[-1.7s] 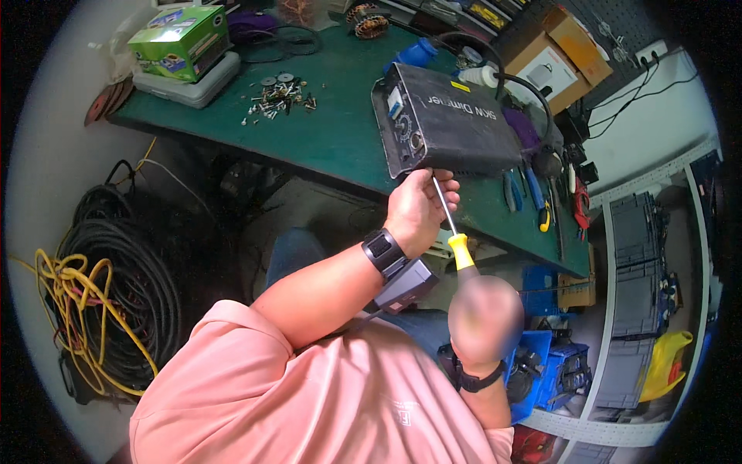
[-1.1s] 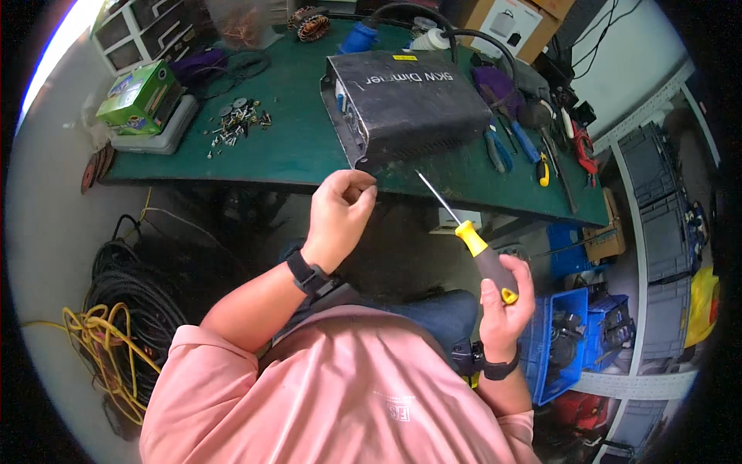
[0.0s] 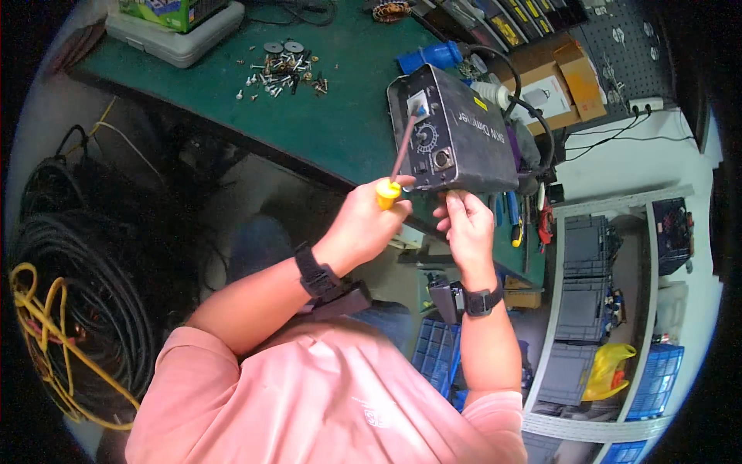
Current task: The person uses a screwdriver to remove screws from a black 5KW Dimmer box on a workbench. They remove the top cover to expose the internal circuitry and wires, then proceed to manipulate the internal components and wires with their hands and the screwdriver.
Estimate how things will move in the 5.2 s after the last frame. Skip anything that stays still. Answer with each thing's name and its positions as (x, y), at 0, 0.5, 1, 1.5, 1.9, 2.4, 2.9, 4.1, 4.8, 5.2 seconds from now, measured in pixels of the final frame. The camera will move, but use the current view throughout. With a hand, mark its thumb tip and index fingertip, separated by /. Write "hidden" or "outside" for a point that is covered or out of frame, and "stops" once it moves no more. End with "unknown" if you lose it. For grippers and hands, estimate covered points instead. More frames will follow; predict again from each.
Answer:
yellow and black screwdriver: (388, 191) (402, 201) (408, 191) (415, 189) (420, 194) (417, 197) (402, 193) (328, 171) (261, 33) (250, 21)
left hand: (404, 204)/(410, 184) (412, 209)/(417, 198) (419, 199)/(418, 195) (422, 197)/(419, 195) (424, 200)/(418, 201) (423, 200)/(418, 200) (414, 198)/(411, 198) (353, 175)/(340, 196) (270, 54)/(244, 43) (261, 39)/(235, 33)
right hand: (450, 195)/(440, 197) (455, 197)/(444, 202) (455, 197)/(446, 203) (457, 202)/(455, 203) (456, 201)/(452, 204) (461, 201)/(452, 200) (439, 208)/(444, 209) (396, 282)/(407, 271) (400, 300)/(406, 291) (402, 301)/(408, 291)

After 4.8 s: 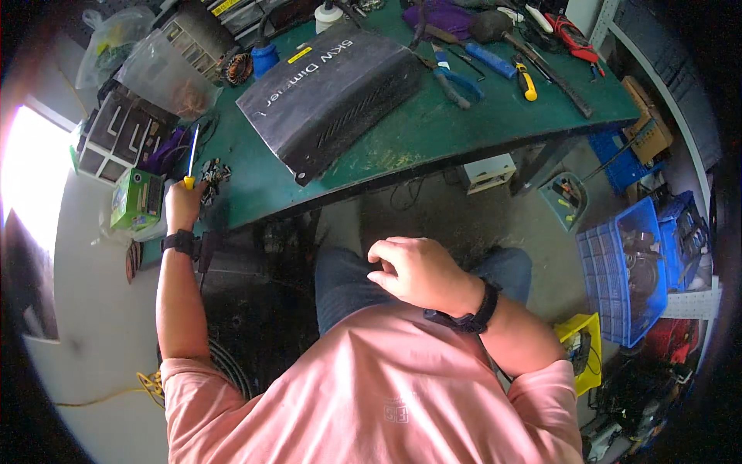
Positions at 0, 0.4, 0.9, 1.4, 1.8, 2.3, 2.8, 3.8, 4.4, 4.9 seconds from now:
yellow and black screwdriver: (189, 181) (178, 184) (248, 192) (390, 77) (356, 77) (332, 55) (340, 26) (340, 53) (344, 36) (361, 10)
black 5KW dimmer box: (328, 102) (328, 102) (328, 102) (328, 102) (331, 93) (321, 102) (331, 81) (317, 82) (327, 81) (332, 76)
blue plug on black cable: (264, 59) (264, 59) (264, 59) (264, 59) (264, 59) (264, 59) (264, 59) (261, 134) (268, 142) (246, 177)
white and blue plug on black cable: (328, 17) (328, 17) (328, 17) (328, 17) (328, 17) (328, 17) (328, 17) (328, 17) (288, 61) (246, 121)
left hand: (203, 183)/(190, 192) (192, 183)/(181, 193) (253, 172)/(295, 178) (212, 117)/(223, 106) (245, 92)/(253, 101) (239, 106)/(246, 119) (292, 137)/(278, 119) (219, 75)/(229, 80) (247, 66)/(252, 78) (230, 86)/(234, 114)
right hand: (375, 274)/(379, 261) (369, 276)/(374, 262) (311, 270)/(312, 224) (387, 142)/(396, 133) (353, 132)/(369, 130) (339, 108)/(349, 108) (368, 58)/(373, 58) (333, 112)/(345, 106) (334, 83)/(348, 82) (375, 46)/(380, 45)

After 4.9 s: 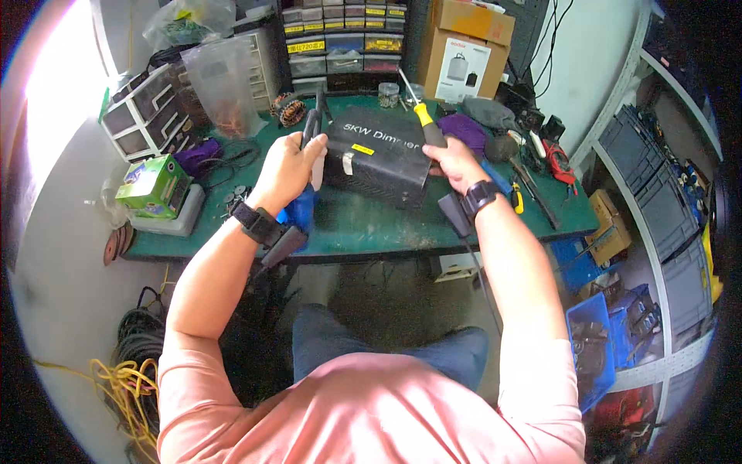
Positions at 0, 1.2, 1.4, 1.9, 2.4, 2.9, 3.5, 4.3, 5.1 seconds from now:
yellow and black screwdriver: (423, 115) (336, 148) (309, 154) (444, 166) (462, 194) (503, 221) (418, 147) (448, 138) (451, 234)
blue plug on black cable: (298, 217) (273, 238) (272, 245) (373, 275) stops
white and blue plug on black cable: (317, 171) (301, 181) (301, 181) (304, 179) (318, 156) (433, 111) hidden hidden hidden
left hand: (324, 137)/(313, 160) (237, 184)/(220, 169) (241, 194)/(232, 173) (308, 174)/(281, 153) (322, 139)/(313, 149) (420, 89)/(402, 95) (326, 135)/(310, 150) (322, 157)/(320, 148) (462, 238)/(463, 246)
right hand: (424, 148)/(425, 147) (354, 194)/(348, 184) (318, 189)/(318, 186) (435, 205)/(439, 202) (457, 236)/(462, 224) (494, 256)/(497, 246) (415, 185)/(431, 179) (447, 176)/(456, 171) (460, 267)/(452, 277)

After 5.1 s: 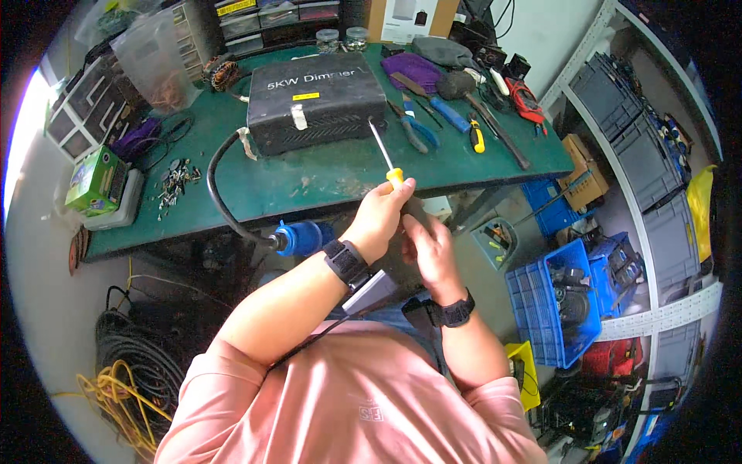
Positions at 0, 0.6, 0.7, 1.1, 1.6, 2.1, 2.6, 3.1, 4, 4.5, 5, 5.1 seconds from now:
yellow and black screwdriver: (397, 179) (397, 177) (397, 178) (396, 176) (391, 178) (392, 173) (391, 172) (391, 170) (399, 170) (405, 167) (415, 163) (414, 162)
left hand: (410, 182)/(414, 192) (410, 181)/(416, 193) (410, 181)/(416, 193) (405, 182)/(414, 191) (400, 175)/(412, 191) (397, 169)/(409, 188) (397, 172)/(402, 189) (303, 98)/(296, 82) (307, 101)/(301, 80) (300, 90)/(291, 63) (268, 76)/(258, 65) (271, 74)/(261, 67)
right hand: (411, 216)/(403, 228) (411, 216)/(405, 225) (410, 217)/(404, 226) (402, 219)/(405, 212) (391, 228)/(414, 199) (421, 207)/(407, 220) (417, 198)/(393, 211) (412, 196)/(385, 204) (402, 203)/(421, 185) (415, 195)/(440, 175) (440, 185)/(453, 173) (436, 186)/(448, 174)

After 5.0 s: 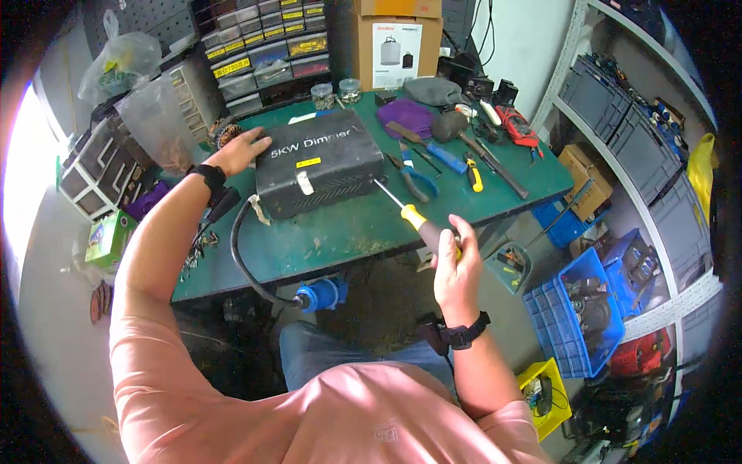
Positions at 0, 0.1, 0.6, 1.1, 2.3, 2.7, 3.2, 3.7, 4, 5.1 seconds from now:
yellow and black screwdriver: (414, 217) (412, 217) (411, 210) (415, 200) (413, 194) (418, 193) (417, 193) (412, 191) stops
left hand: (268, 141)/(257, 130) (271, 139)/(261, 131) (265, 147)/(254, 133) (266, 158)/(251, 144) unknown
right hand: (438, 235)/(450, 221) (434, 237)/(445, 223) (435, 228)/(446, 216) (434, 221)/(447, 210) (432, 211)/(448, 193) (436, 211)/(457, 192) (439, 207)/(454, 192) (435, 212)/(450, 190) (434, 213)/(453, 191) (425, 216)/(450, 187)

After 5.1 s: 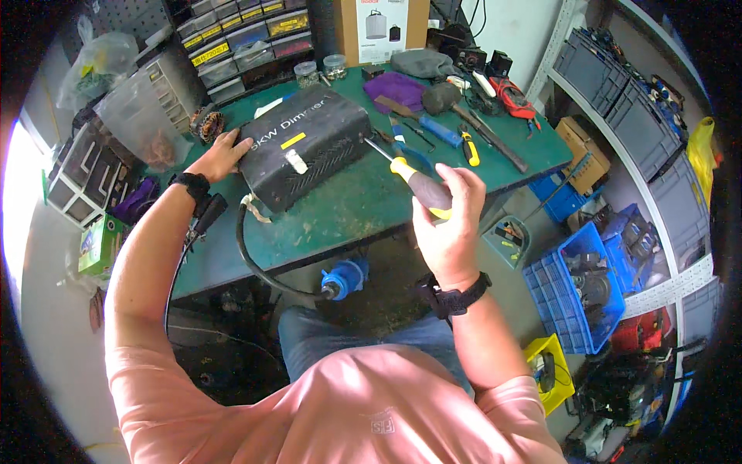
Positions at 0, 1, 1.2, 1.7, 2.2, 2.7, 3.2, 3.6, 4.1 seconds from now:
yellow and black screwdriver: (403, 169) (420, 174) (417, 175) (472, 204) (383, 234) (335, 251) (336, 248) (329, 251) (323, 248)
left hand: (249, 138)/(234, 126) (352, 140)/(367, 143) (352, 140)/(365, 141) (349, 134)/(362, 141) (180, 232)/(174, 238) (205, 176)/(197, 174) (252, 132)/(233, 127) (253, 124)/(239, 128) (253, 131)/(236, 126)
right hand: (421, 194)/(447, 162) (433, 204)/(438, 189) (430, 210)/(434, 199) (500, 227)/(505, 218) (422, 249)/(409, 240) (366, 273)/(360, 254) (362, 272)/(356, 253) (352, 282)/(346, 258) (345, 281)/(348, 251)

